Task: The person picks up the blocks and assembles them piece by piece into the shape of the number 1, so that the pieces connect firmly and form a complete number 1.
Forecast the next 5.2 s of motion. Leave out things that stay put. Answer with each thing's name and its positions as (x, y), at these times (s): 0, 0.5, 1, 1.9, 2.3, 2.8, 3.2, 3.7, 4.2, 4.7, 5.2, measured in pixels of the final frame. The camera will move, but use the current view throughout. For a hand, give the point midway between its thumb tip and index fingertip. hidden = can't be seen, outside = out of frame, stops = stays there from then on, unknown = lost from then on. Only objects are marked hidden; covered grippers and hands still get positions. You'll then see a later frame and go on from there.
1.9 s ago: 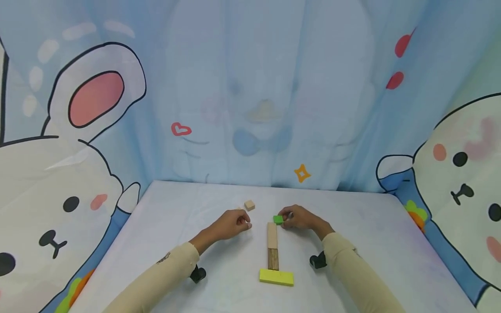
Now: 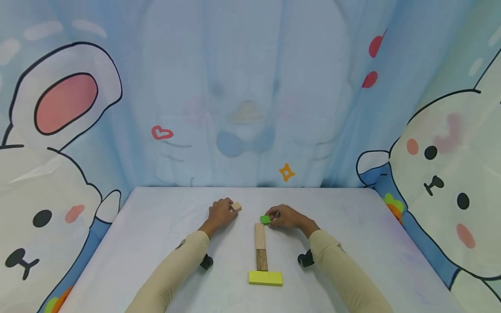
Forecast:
small natural wood cube: (236, 207) (237, 207) (237, 207) (238, 207) (240, 208) (244, 208) (247, 209) (252, 213) (253, 215) stops
left hand: (250, 206) (250, 207) (249, 207) (250, 208) (252, 208) (256, 208) (260, 210) (263, 212) (266, 216) stops

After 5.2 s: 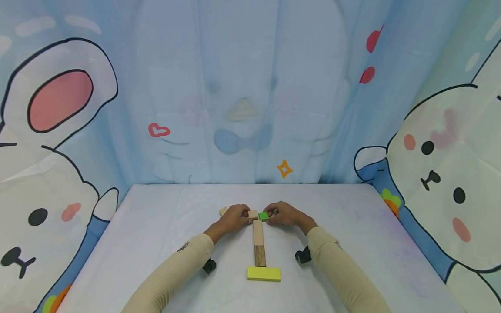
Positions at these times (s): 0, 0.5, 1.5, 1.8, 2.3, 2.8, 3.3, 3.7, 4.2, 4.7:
left hand: (265, 215) (265, 215) (265, 215) (265, 215) (265, 215) (266, 215) (266, 215) (264, 215) (261, 213) (252, 206)

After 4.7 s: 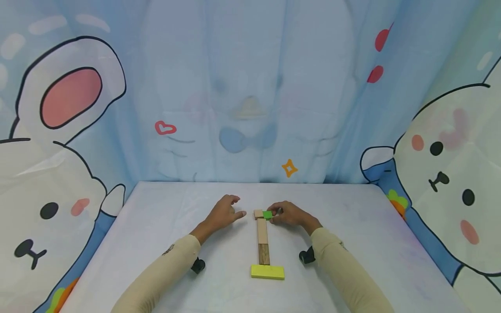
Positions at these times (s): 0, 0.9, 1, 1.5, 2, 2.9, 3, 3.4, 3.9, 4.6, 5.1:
left hand: (257, 204) (244, 207) (244, 208) (244, 210) stops

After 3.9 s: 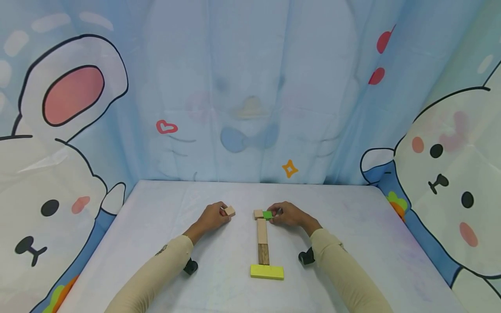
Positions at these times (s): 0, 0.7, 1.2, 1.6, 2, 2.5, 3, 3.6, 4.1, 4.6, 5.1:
small natural wood cube: (230, 211) (231, 212) (232, 212) (234, 213) (235, 214) (236, 214) (238, 214) (240, 213) (243, 214) (244, 214) (247, 214)
left hand: (243, 212) (245, 213) (245, 213) (247, 214) (248, 214) (249, 214) (251, 214) (254, 214) (256, 215) (258, 215) (260, 215)

